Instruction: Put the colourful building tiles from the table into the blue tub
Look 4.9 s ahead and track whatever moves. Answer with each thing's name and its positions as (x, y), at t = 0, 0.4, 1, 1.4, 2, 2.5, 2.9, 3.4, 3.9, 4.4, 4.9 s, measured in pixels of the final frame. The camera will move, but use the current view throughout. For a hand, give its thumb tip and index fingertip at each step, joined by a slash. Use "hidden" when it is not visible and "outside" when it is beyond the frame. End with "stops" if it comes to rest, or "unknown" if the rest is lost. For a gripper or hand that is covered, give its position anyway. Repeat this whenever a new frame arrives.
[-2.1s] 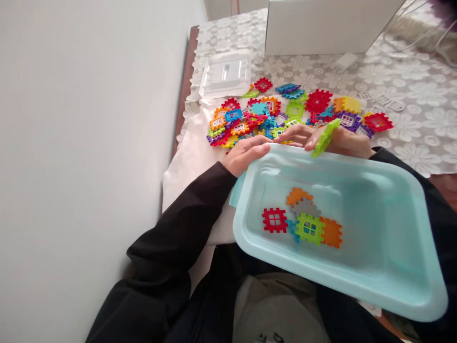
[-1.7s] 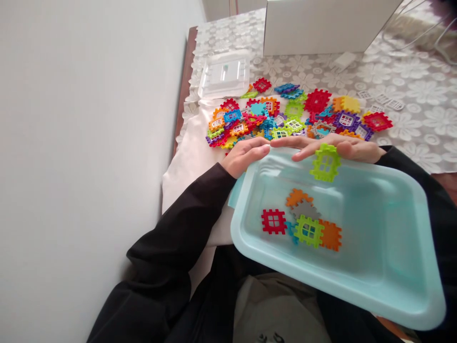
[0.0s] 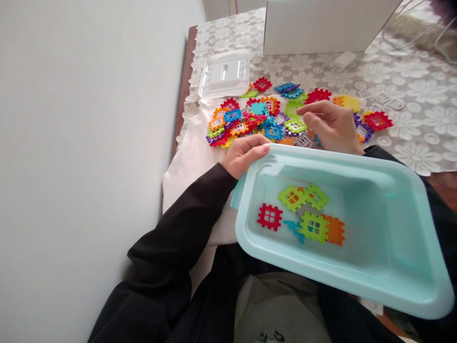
lime green window tile: (296, 125) (300, 131) (298, 132) (292, 137) (290, 128) (312, 158) (284, 198) stops
purple tile with white window: hidden hidden hidden hidden (290, 132) (290, 132) (290, 132) (294, 132) (304, 124) (296, 136) (301, 134)
right hand: (303, 118)/(294, 115) (287, 136)/(285, 132) (288, 136)/(284, 131) (284, 141)/(280, 139) (295, 133)/(291, 128) (343, 136)/(322, 151) (351, 121)/(319, 133) (284, 140)/(283, 131) (312, 118)/(303, 113) (312, 127)/(309, 129) (314, 124)/(311, 127)

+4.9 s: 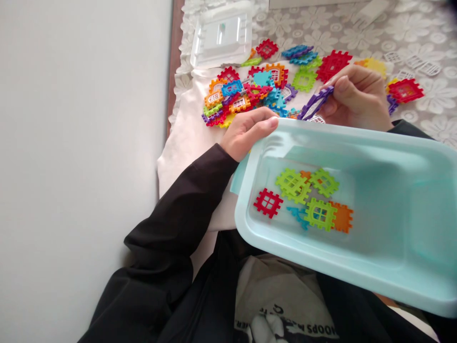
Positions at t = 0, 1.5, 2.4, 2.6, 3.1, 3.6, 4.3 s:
purple tile with white window: (316, 104) hidden (317, 112) (321, 125) (314, 190) stops
right hand: (336, 87)/(327, 97) (288, 133)/(279, 134) (344, 108)/(324, 110) (344, 126)/(327, 125) (297, 107)/(292, 106) (289, 118)/(284, 108) (288, 121)/(284, 112)

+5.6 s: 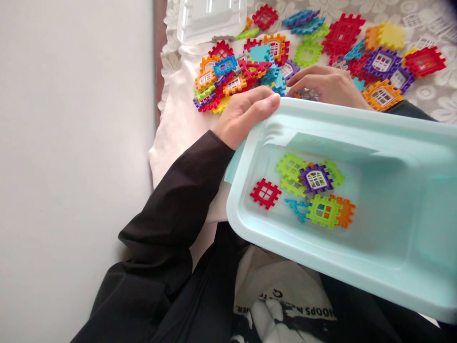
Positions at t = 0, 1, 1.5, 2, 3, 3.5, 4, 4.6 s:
light blue plastic tub: (349, 205) (349, 205) (348, 204) (345, 201) (341, 198) (339, 196) (344, 200) (346, 202)
blue window tile: (275, 83) (279, 87) (300, 62) (298, 81) (275, 152) (268, 171) stops
left hand: (282, 90)/(276, 117) (283, 90)/(279, 115) (273, 87)/(280, 117) (283, 87)/(273, 116) (281, 88)/(273, 117) (278, 87)/(269, 120) (282, 90)/(279, 118) (281, 90)/(279, 116)
right hand: (291, 107)/(284, 105) (291, 98)/(285, 93) (311, 79)/(311, 66) (316, 88)/(310, 79) unknown

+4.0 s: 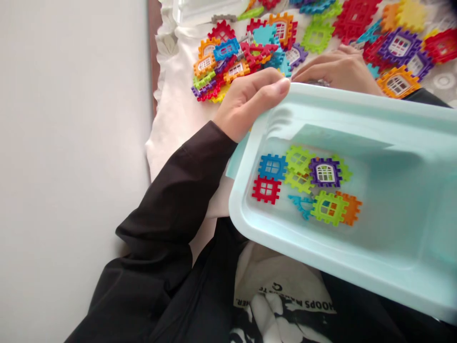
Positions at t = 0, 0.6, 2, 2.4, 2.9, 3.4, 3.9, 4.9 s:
solid orange tile: hidden (309, 77) (305, 154) stops
grey tile with white window: (318, 83) (318, 83) (318, 83) (318, 83) (316, 79) (329, 63) (325, 69) (340, 58)
right hand: (295, 95)/(289, 91) (319, 75)/(315, 63) (295, 95)/(285, 86) (296, 86)/(294, 81) (296, 94)/(294, 88) (309, 72)/(290, 70) (302, 75)/(287, 76) (346, 57)/(332, 87)

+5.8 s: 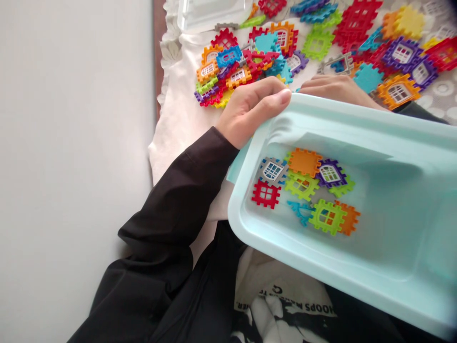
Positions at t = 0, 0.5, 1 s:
left hand: (292, 86)/(290, 114) (287, 91)/(286, 114) (286, 94)/(285, 114)

